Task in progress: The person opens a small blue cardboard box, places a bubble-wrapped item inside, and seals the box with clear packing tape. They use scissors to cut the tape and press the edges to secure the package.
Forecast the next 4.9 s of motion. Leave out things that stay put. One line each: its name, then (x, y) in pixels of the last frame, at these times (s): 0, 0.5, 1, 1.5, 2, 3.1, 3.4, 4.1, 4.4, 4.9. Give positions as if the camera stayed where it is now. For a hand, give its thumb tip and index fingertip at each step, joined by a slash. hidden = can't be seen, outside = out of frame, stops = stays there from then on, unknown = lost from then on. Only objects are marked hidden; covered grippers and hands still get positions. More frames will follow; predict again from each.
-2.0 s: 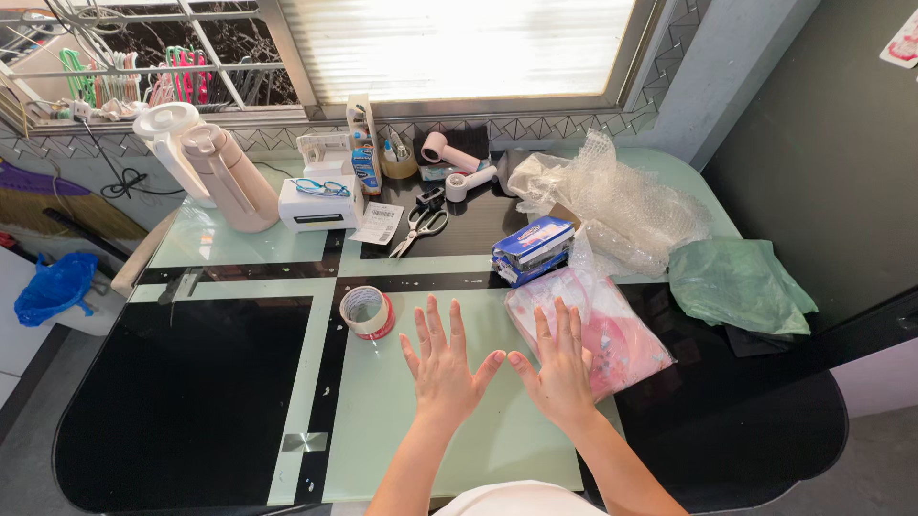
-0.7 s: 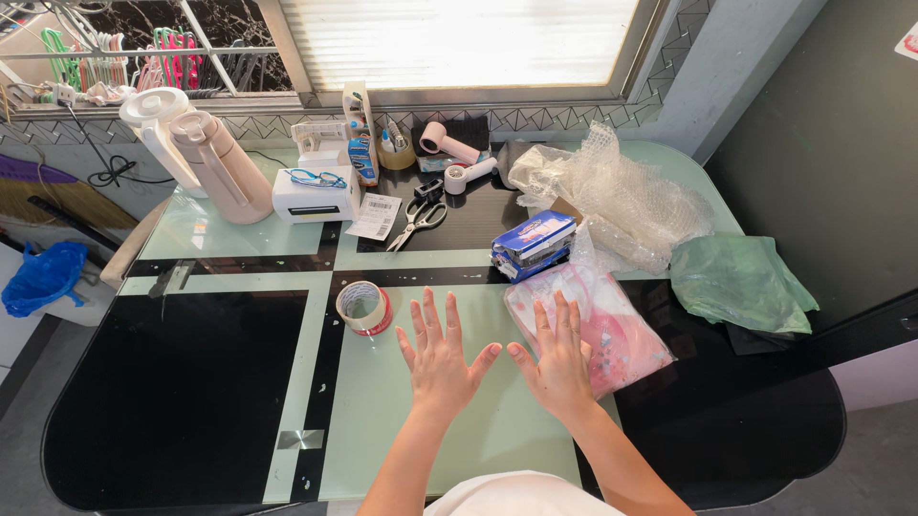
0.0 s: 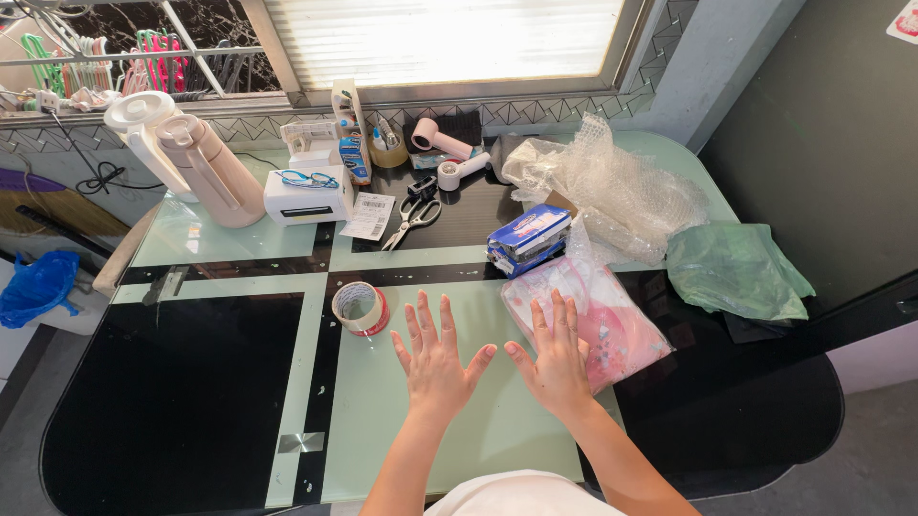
small blue cardboard box: (529, 238) (529, 238) (529, 238) (529, 238) (529, 238) (475, 284) (466, 296) (396, 333) (382, 331) (377, 341)
item wrapped in clear plastic bag: hidden hidden hidden hidden hidden hidden hidden (445, 383) (436, 394) (436, 398)
left hand: (494, 350)/(441, 299) (492, 351)/(439, 299) (493, 362)/(444, 309) (497, 363)/(454, 308) (507, 340)/(462, 295) (457, 412)/(404, 364) (455, 400)/(403, 348) (408, 323)/(398, 341) (383, 378)/(381, 371) (400, 402)/(384, 368)
right hand: (507, 347)/(536, 304) (509, 348)/(537, 304) (522, 357)/(554, 316) (533, 357)/(566, 324) (564, 326)/(559, 325) (503, 343)/(508, 366) (534, 360)/(522, 368) (504, 370)/(518, 342) (454, 407)/(449, 372) (448, 418)/(432, 361)

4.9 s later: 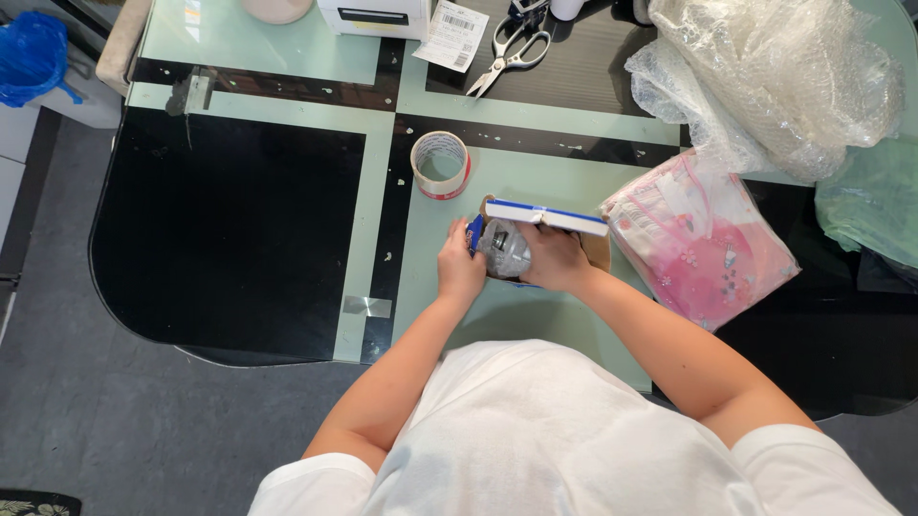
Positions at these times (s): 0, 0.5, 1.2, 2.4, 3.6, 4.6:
small blue cardboard box: (534, 238) (538, 229) (548, 240) (507, 244) (584, 271) (533, 264)
item wrapped in clear plastic bag: (506, 249) (509, 248) (524, 253) (575, 226) (570, 226) (594, 214)
left hand: (474, 250)/(461, 213) (469, 243)/(470, 227) (475, 240)/(480, 227) (407, 234)/(411, 216) (470, 241)/(503, 215) (466, 231)/(479, 236)
right hand: (524, 277)/(516, 216) (516, 277)/(525, 226) (542, 254)/(541, 219) (571, 249)/(595, 188) (568, 228)/(596, 185) (515, 249)/(517, 238)

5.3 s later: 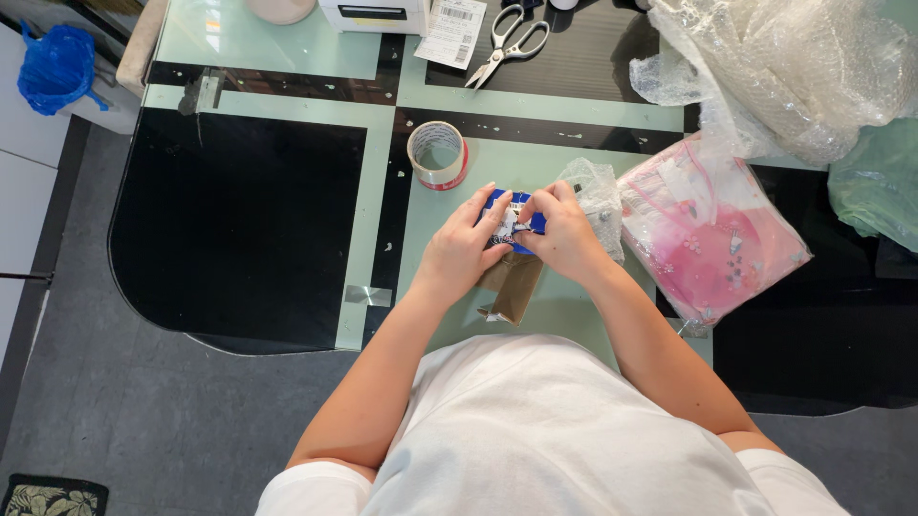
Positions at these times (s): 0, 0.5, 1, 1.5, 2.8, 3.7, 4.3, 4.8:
small blue cardboard box: (511, 241) (514, 235) (501, 226) (496, 217) (494, 214) (500, 219) (492, 231) (495, 232)
left hand: (508, 250)/(510, 193) (505, 234)/(513, 199) (517, 228)/(518, 220) (511, 220)/(508, 211) (506, 208)/(509, 206) (492, 208)/(499, 200) (492, 232)/(497, 223) (493, 226)/(499, 220)
right hand: (517, 238)/(526, 219) (520, 229)/(542, 197) (529, 224)/(540, 190) (531, 234)/(534, 203) (521, 223)/(527, 216) (515, 236)/(524, 213) (516, 237)/(520, 211) (513, 231)/(518, 221)

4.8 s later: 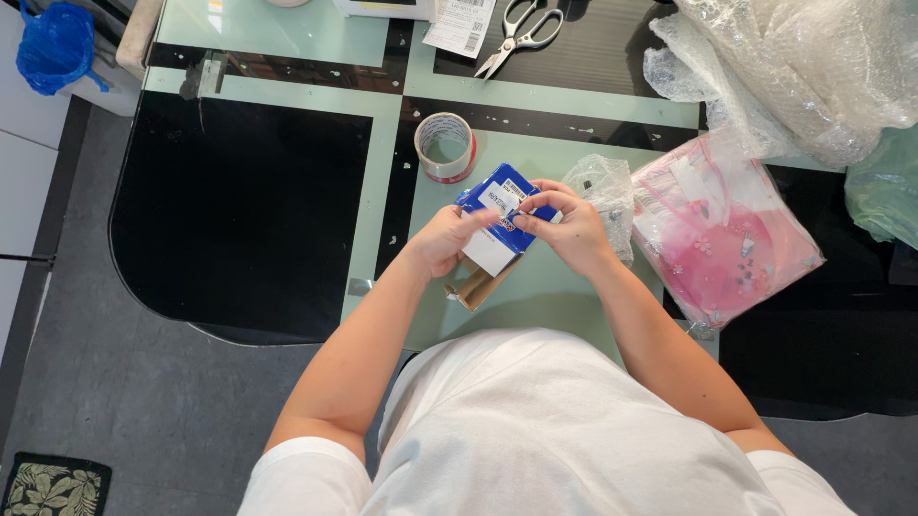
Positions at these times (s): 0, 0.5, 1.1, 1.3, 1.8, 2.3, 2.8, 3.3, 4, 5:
small blue cardboard box: (499, 224) (500, 224) (497, 224) (491, 223) (398, 218) (372, 204) (412, 197) (402, 206) (402, 206) (431, 210)
clear packing tape roll: (443, 143) (443, 143) (443, 143) (443, 143) (443, 143) (478, 124) (519, 168) (511, 208) (519, 228) (546, 270)
left hand: (497, 218)/(504, 212) (501, 215)/(505, 209) (501, 220)/(504, 211) (485, 223)/(495, 215) (399, 232)/(406, 216) (423, 243)/(430, 234) (460, 246)/(427, 203) (535, 253)/(486, 159) (538, 267)/(522, 196) (483, 239)/(474, 217)
right hand: (518, 223)/(523, 213) (521, 215)/(529, 213) (507, 200)/(518, 176) (501, 198)/(508, 177) (480, 156)/(483, 135) (496, 160)/(493, 149) (550, 181)/(538, 168) (562, 203)/(554, 169) (561, 208)/(567, 204) (568, 224)/(569, 226)

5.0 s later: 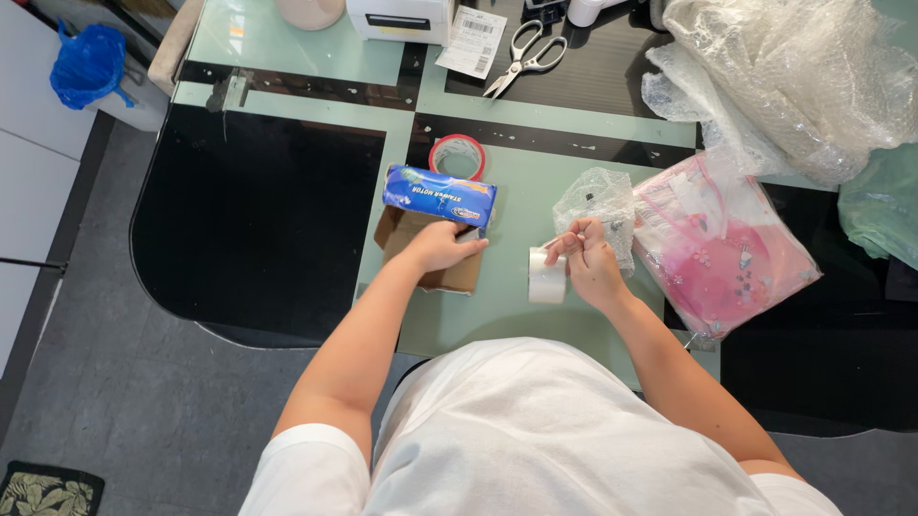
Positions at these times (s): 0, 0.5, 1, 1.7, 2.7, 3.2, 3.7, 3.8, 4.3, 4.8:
small blue cardboard box: (438, 215) (438, 208) (468, 254) (448, 268) (440, 263) (454, 267) (456, 253) (455, 256) (446, 247) (459, 252)
clear packing tape roll: (546, 275) (569, 284) (550, 290) (536, 257) (521, 245) (517, 240) (482, 231) (494, 227) (519, 227) (544, 262)
left hand: (486, 246)/(477, 226) (476, 203)/(480, 205) (447, 240)/(475, 237) (477, 248)/(483, 249) (485, 257)/(460, 253) (479, 249)/(451, 204) (447, 241)/(425, 249) (454, 242)/(466, 255) (463, 240)/(475, 236) (461, 240)/(473, 241)
right hand: (567, 233)/(569, 235) (576, 217)/(577, 221) (515, 226)/(514, 229) (472, 200)/(481, 196) (466, 206)/(480, 191) (460, 210)/(477, 197) (510, 246)/(510, 241) (528, 233)/(513, 226) (565, 226)/(530, 206) (578, 261)/(549, 247)

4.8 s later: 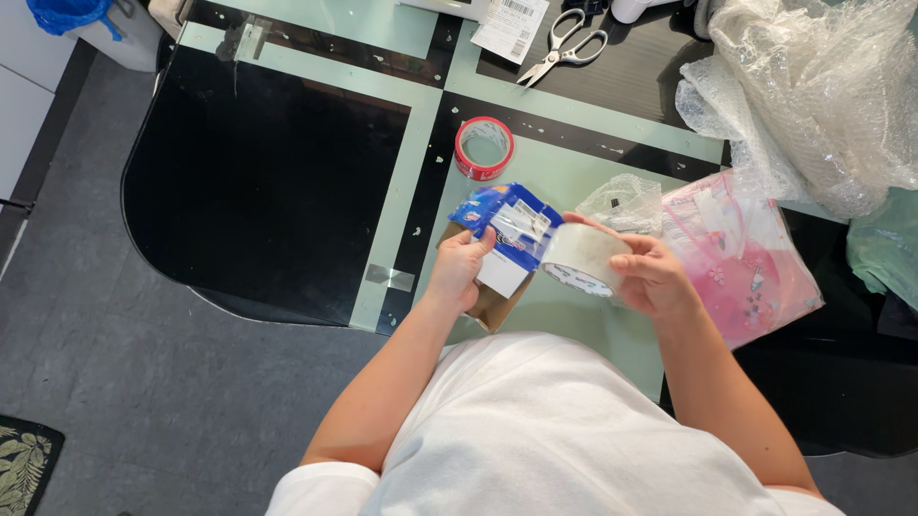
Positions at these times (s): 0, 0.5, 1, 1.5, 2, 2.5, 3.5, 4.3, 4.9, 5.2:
clear packing tape roll: (585, 259) (583, 263) (587, 247) (571, 261) (571, 264) (568, 268) (557, 272) (584, 242) (580, 239) (581, 231)
left hand: (491, 226)/(501, 227) (512, 257)/(514, 242) (514, 250)/(517, 237) (511, 243)/(512, 231) (509, 244)/(509, 233) (512, 245)/(509, 230) (508, 250)/(514, 238) (508, 242)/(512, 231) (503, 246)/(509, 235) (491, 237)/(490, 224)
right hand: (619, 261)/(585, 243) (618, 264)/(581, 248) (626, 247)/(591, 240) (607, 271)/(587, 254) (605, 277)/(578, 265) (603, 281)/(568, 270) (590, 286)/(552, 275) (617, 251)/(597, 247) (608, 242)/(577, 232) (615, 208)/(584, 201)

